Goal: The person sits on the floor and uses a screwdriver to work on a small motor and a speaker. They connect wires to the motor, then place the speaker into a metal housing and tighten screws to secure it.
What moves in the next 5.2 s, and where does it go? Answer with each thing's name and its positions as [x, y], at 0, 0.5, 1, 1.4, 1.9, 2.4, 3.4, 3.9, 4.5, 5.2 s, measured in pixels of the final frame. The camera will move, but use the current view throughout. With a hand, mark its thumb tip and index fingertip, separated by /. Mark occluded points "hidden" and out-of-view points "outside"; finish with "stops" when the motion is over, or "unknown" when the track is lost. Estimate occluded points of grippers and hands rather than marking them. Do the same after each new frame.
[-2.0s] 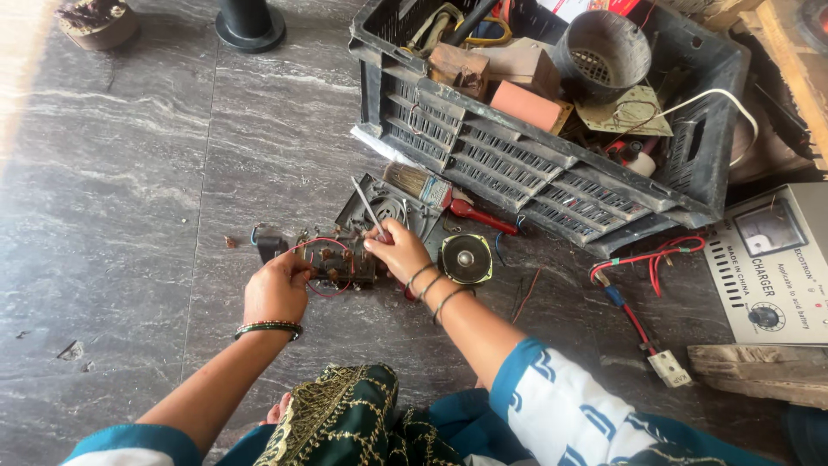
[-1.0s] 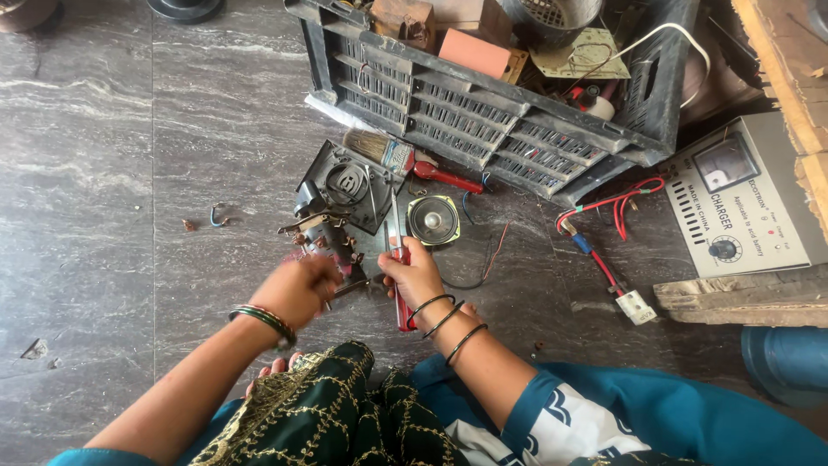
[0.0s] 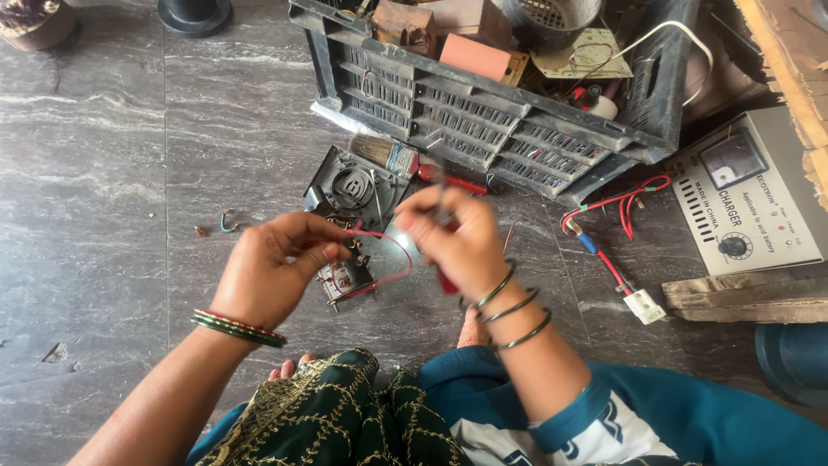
red-handled screwdriver: [442, 217] [398, 242] [391, 252] [419, 230] [338, 318] [360, 276] [322, 265] [394, 239] [410, 257] [410, 260]
motor-like rotary switch with black knob: [342, 259] [342, 259] [342, 259] [342, 259] [342, 259] [326, 254] [345, 236] [350, 240] [359, 246] [359, 247]
thin red wire: [395, 249] [374, 307] [353, 307] [353, 264] [289, 364] [312, 342] [265, 280] [289, 273] stops
left hand: [334, 250]/[341, 241] [347, 266]/[352, 257] [344, 276]/[342, 268] [320, 295]/[322, 281] [280, 293]/[275, 262] [315, 300]/[316, 300] [313, 293]/[315, 283] [326, 305]/[331, 298] stops
right hand: [407, 220]/[407, 216] [364, 262]/[366, 247] [355, 272]/[355, 260] [381, 241]/[386, 241] [322, 334]/[330, 325] [339, 300]/[343, 281] [344, 293]/[322, 257] [392, 276]/[401, 236] [434, 275]/[417, 256] [436, 280]/[417, 261]

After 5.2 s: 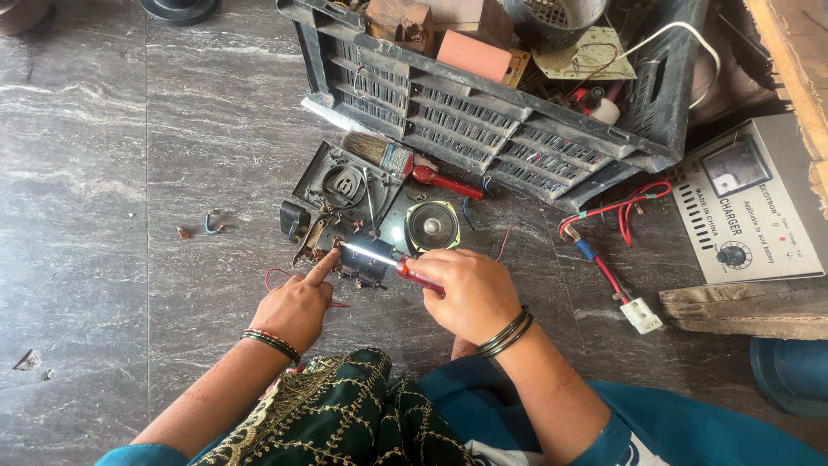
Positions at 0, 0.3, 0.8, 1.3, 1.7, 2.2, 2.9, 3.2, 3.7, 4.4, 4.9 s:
red-handled screwdriver: [401, 267] [400, 266] [400, 264] [397, 266] [399, 262] [401, 260] [400, 218] [380, 219] [386, 220] [397, 232] [418, 209]
motor-like rotary switch with black knob: [349, 251] [348, 250] [351, 250] [349, 249] [351, 249] [349, 248] [347, 244] [343, 246] [347, 237] [350, 232] [359, 243]
thin red wire: [276, 274] [274, 273] [276, 273] [276, 271] [276, 271] [274, 270] [344, 299] [348, 302] [369, 299] [341, 294] [351, 308]
left hand: [316, 306]/[322, 306] [318, 305]/[321, 305] [316, 306]/[322, 306] [322, 303]/[323, 305] [320, 303]/[321, 305] [316, 304]/[320, 303] [323, 273]/[330, 270] [323, 269]/[330, 268] [331, 265]/[341, 263] [297, 258]/[310, 263] [318, 274]/[332, 275]
right hand: [428, 288]/[409, 268] [428, 287]/[409, 268] [426, 286]/[408, 266] [423, 287]/[408, 267] [424, 282]/[408, 266] [425, 282]/[410, 264] [421, 262]/[427, 217] [389, 259]/[392, 230] [384, 256]/[395, 238] [391, 236]/[387, 242] [405, 229]/[413, 227]

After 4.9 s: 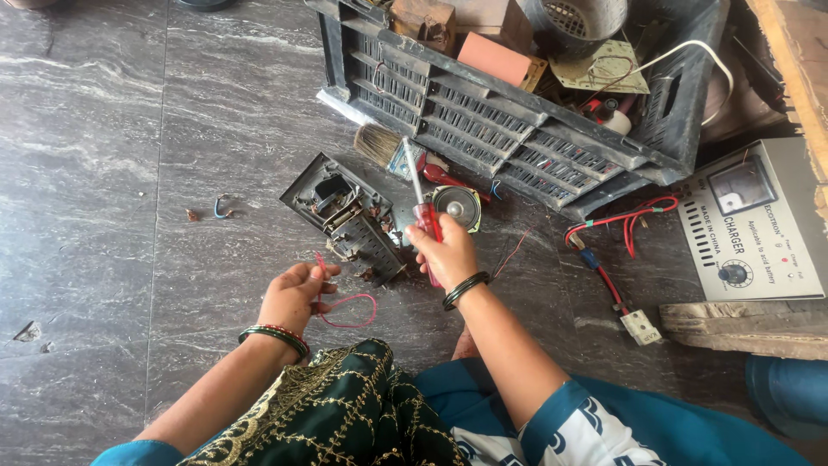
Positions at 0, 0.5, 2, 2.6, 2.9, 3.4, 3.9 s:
red-handled screwdriver: [423, 210] [414, 246] [394, 250] [391, 250] [389, 253] stops
left hand: [318, 268]/[332, 270] [333, 268]/[345, 266] [338, 263]/[347, 271] [332, 261]/[340, 267] [330, 256]/[337, 262] [345, 249]/[344, 254] [340, 248]/[332, 254]
right hand: [408, 228]/[416, 227] [422, 274]/[426, 236] [393, 277]/[401, 256] [389, 277]/[396, 260] [388, 278]/[395, 259] [383, 283]/[389, 263] [384, 285]/[389, 267]

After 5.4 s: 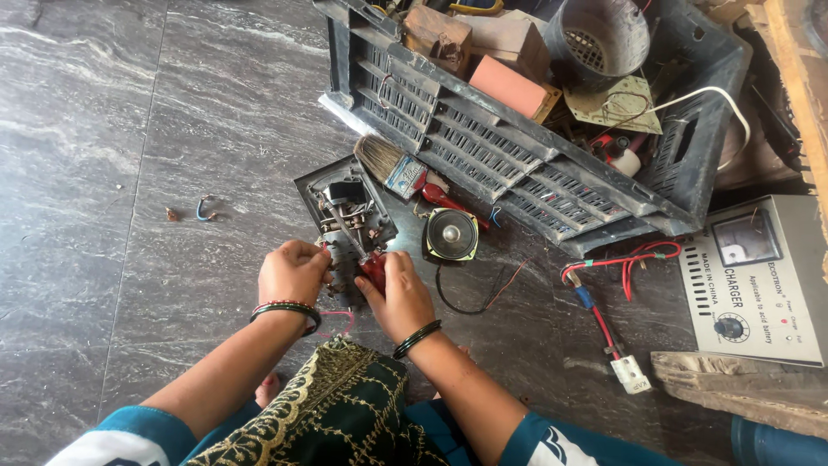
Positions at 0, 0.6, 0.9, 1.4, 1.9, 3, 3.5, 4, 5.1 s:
thin red wire: [336, 316] [343, 320] [330, 320] [333, 321] [320, 295] [311, 279] [311, 277] [306, 264] [309, 251]
left hand: [324, 254]/[322, 259] [323, 249]/[318, 253] [322, 248]/[323, 249] [318, 250]/[316, 253] [321, 244]/[318, 251] [321, 254]/[303, 254] [318, 241]/[308, 238] [309, 226]/[306, 224] [312, 214]/[312, 204]

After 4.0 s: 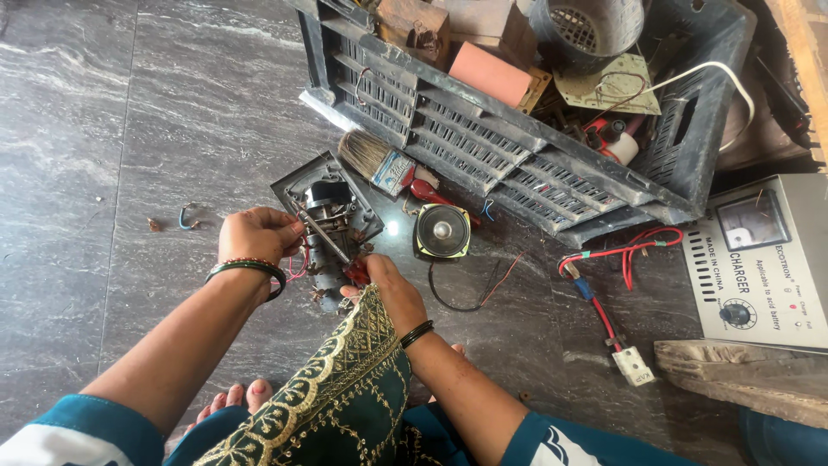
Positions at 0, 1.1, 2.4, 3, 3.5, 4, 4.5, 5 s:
red-handled screwdriver: [348, 263] [351, 261] [334, 213] [332, 206] [342, 215] [316, 224] [344, 239] [336, 230]
thin red wire: [298, 265] [300, 253] [321, 229] [318, 229] [319, 239] [299, 248] [317, 234] [322, 278]
left hand: [299, 226]/[296, 224] [300, 214]/[300, 204] [330, 253]/[326, 244] [330, 253]/[329, 245] [334, 268]/[330, 276] [300, 277]/[292, 293] [301, 250]/[282, 268] [319, 335]/[311, 333]
right hand: [342, 290]/[366, 265] [344, 288]/[364, 265] [327, 244]/[336, 218] [329, 223]/[341, 208] [331, 244]/[343, 229] [316, 253]/[325, 226] [334, 262]/[345, 233] [333, 263]/[346, 237]

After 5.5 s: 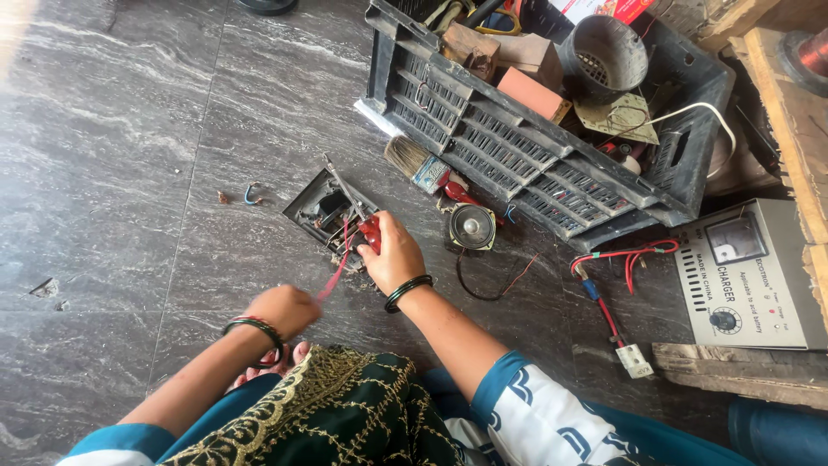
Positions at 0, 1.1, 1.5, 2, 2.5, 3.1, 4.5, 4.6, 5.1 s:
red-handled screwdriver: [364, 220] [483, 219] [420, 237] [400, 256] [390, 256] [419, 215] [480, 266] [483, 269] [489, 231]
motor-like rotary switch with black knob: [349, 238] [362, 239] [350, 239] [354, 240] [347, 249] [191, 162] [325, 223] [331, 218] [322, 221]
thin red wire: [336, 272] [253, 213] [301, 300] [273, 261] [273, 261] [256, 241] [248, 212] [263, 209] [286, 267]
square dark metal cover plate: [327, 207] [327, 207] [327, 207] [327, 207] [327, 207] [327, 207] [421, 245] [423, 257] [426, 221]
left hand: [332, 314]/[322, 317] [231, 145]/[227, 181] [302, 230]/[290, 251] [361, 220]/[355, 242] [357, 240]/[345, 241] [174, 183]/[199, 153] [343, 220]/[316, 201] [349, 218]/[321, 203] [337, 211]/[325, 214]
right hand: [358, 246]/[373, 218] [458, 237]/[471, 230] [403, 251]/[419, 243] [379, 281]/[390, 272] [369, 283]/[383, 263] [400, 228]/[413, 212] [466, 258]/[471, 259] [471, 260]/[473, 264] [456, 245]/[469, 235]

